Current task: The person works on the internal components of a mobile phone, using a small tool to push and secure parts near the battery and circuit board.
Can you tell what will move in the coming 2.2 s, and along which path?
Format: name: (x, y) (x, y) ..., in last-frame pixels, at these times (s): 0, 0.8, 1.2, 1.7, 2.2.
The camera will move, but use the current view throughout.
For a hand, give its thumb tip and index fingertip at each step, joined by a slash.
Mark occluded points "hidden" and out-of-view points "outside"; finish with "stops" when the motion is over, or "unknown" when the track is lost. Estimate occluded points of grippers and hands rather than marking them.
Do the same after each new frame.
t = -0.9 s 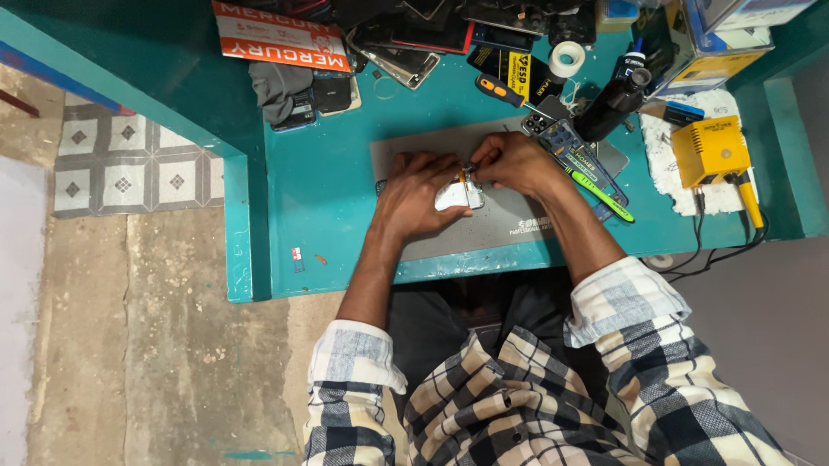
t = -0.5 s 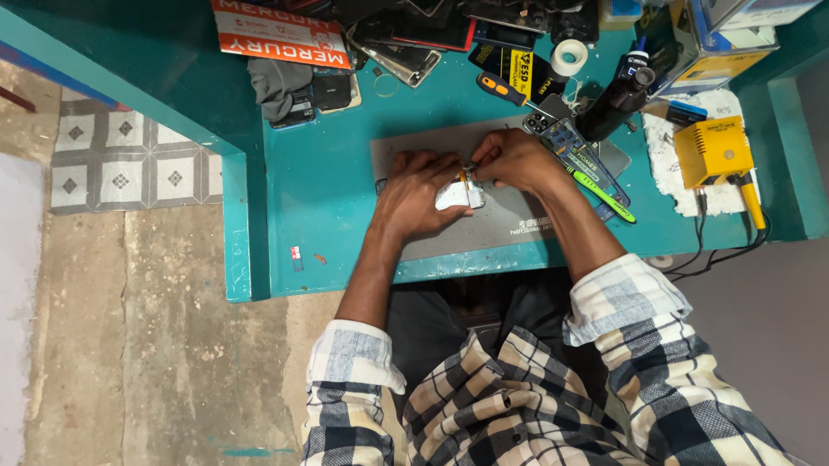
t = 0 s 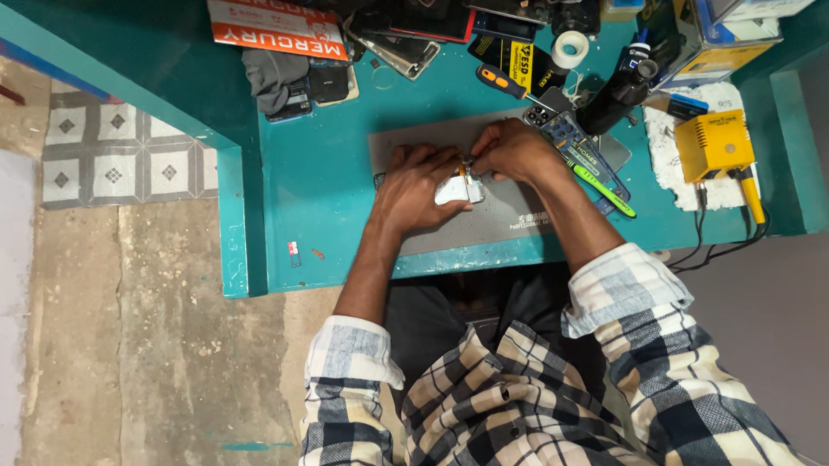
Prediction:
left hand: (470, 210)/(460, 158) (472, 211)/(461, 158) (473, 207)/(455, 154) (461, 215)/(453, 161) (465, 231)/(463, 167)
right hand: (475, 171)/(475, 157) (472, 174)/(477, 159) (477, 179)/(477, 156) (489, 212)/(478, 153) (485, 233)/(488, 173)

